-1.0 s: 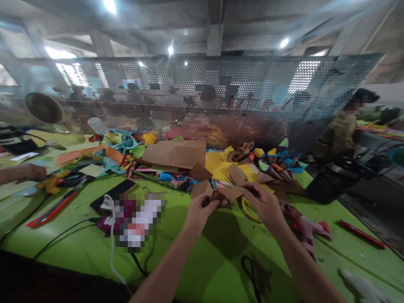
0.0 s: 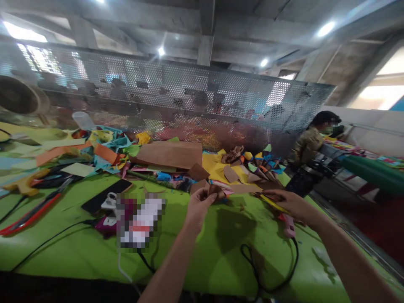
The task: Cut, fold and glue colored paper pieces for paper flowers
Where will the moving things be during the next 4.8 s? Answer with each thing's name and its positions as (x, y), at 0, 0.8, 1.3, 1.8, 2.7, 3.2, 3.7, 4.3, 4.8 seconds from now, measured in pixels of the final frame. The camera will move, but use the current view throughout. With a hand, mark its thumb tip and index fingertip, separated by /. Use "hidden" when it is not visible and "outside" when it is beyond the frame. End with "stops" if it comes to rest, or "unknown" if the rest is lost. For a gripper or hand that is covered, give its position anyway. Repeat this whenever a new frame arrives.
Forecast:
yellow-handled scissors: (268, 200) (252, 201) (246, 213) (246, 214) (247, 215) (249, 211) (251, 208) (245, 203) (245, 203)
left hand: (219, 194)/(214, 194) (218, 194)/(213, 194) (220, 197)/(217, 197) (222, 198)/(220, 196) (223, 199)/(219, 199) (222, 199)/(219, 199) (220, 196)/(217, 195) (213, 188)/(222, 196) (224, 197)/(225, 196)
right hand: (271, 202)/(262, 194) (251, 203)/(237, 190) (240, 221)/(230, 205) (240, 221)/(228, 205) (241, 223)/(231, 209) unknown

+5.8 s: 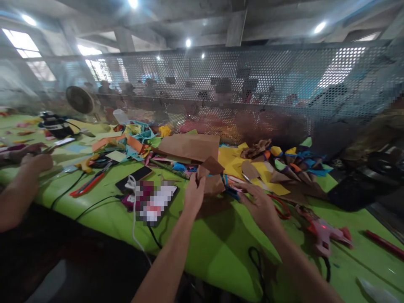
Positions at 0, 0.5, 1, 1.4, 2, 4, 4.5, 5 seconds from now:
brown paper cone: (201, 174) hidden hidden hidden hidden (196, 191) stops
curved brown paper scrap: (214, 184) (214, 184) (223, 187) stops
long brown paper offcut: (250, 171) (250, 171) (250, 171) (250, 171) (250, 171) (238, 151) (247, 155) (260, 159)
left hand: (205, 179)/(204, 175) (198, 184)/(194, 175) (200, 180)/(196, 170) (200, 176)/(198, 170) (206, 179)/(207, 173) (223, 191)/(227, 191) (221, 189)/(224, 190) (224, 188)/(227, 185)
right hand: (239, 193)/(233, 186) (228, 204)/(221, 197) (223, 209)/(218, 210) (244, 191)/(236, 188) (260, 182)/(255, 180) (243, 149)/(243, 147) (252, 175)/(244, 167) (265, 153)/(262, 152)

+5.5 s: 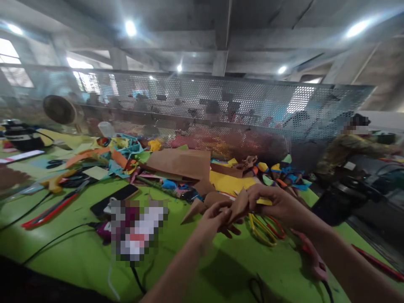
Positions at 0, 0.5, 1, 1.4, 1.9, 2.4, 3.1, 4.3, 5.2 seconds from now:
curved brown paper scrap: (215, 199) (215, 199) (215, 199) (215, 199) (215, 199) (215, 199) (216, 184) hidden hidden
brown paper square: (204, 187) (204, 187) (204, 187) (204, 187) (204, 187) (204, 187) (204, 187) (187, 189) (187, 188)
long brown paper offcut: (239, 206) (226, 206) (239, 225) (248, 190) (248, 152) hidden hidden hidden hidden
left hand: (232, 207)/(234, 205) (219, 201)/(222, 203) (231, 226)/(235, 207) (214, 205)/(216, 206) (209, 203)/(209, 203) (211, 205)/(212, 205) (195, 201)/(194, 195) (205, 207)/(203, 200) (200, 209)/(201, 194)
right hand: (249, 207)/(254, 210) (249, 217)/(244, 222) (236, 220)/(227, 205) (246, 184)/(244, 181) (252, 154)/(249, 145) (237, 165)/(233, 158) (224, 184)/(228, 184) (248, 186)/(244, 183) (239, 182)/(237, 177)

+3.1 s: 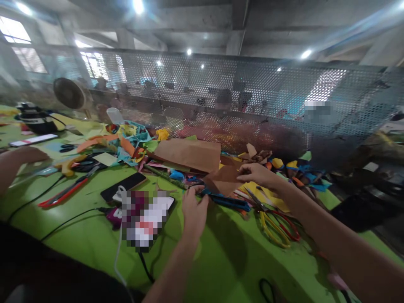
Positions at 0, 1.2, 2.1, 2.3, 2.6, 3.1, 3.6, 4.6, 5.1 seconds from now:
brown paper square: (213, 181) (196, 181) stops
crumpled brown paper scraps: (254, 155) (254, 155) (254, 155) (254, 155) (251, 153) (246, 152) (253, 138) (233, 157) (233, 157)
left hand: (204, 195)/(203, 188) (215, 201)/(212, 194) (208, 203)/(211, 187) (212, 206)/(216, 191) (216, 209)/(222, 195) (217, 216)/(226, 201) (218, 216)/(227, 200) (222, 218)/(230, 202) (226, 218)/(230, 203)
right hand: (236, 179)/(239, 179) (263, 183)/(257, 179) (251, 178)/(249, 172) (243, 170)/(244, 164) (249, 162)/(254, 160) (246, 162)/(248, 154) (262, 139)/(264, 135) (241, 153)/(242, 152) (239, 154)/(240, 153)

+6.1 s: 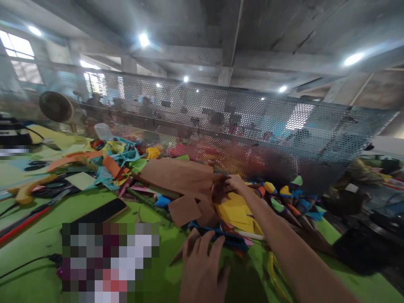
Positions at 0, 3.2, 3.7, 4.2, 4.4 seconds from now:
yellow paper sheet: (237, 212) (237, 212) (237, 212) (233, 201) (232, 195)
left hand: (219, 261)/(224, 238) (218, 248)/(219, 234) (226, 256)/(232, 240) (219, 236)/(227, 231) (207, 232)/(216, 225)

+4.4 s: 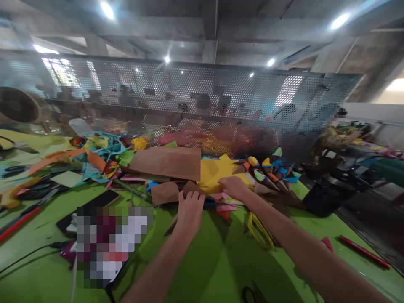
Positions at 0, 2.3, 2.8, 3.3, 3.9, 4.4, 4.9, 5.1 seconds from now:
yellow paper sheet: (218, 173) outside hidden hidden hidden hidden hidden hidden
left hand: (196, 206)/(204, 199) (206, 207)/(206, 196) (206, 206)/(204, 193) (206, 206)/(209, 199) (206, 206)/(209, 199) (206, 207)/(210, 200) (204, 207)/(208, 198) (196, 205)/(205, 197)
right hand: (219, 189)/(219, 184) outside unknown

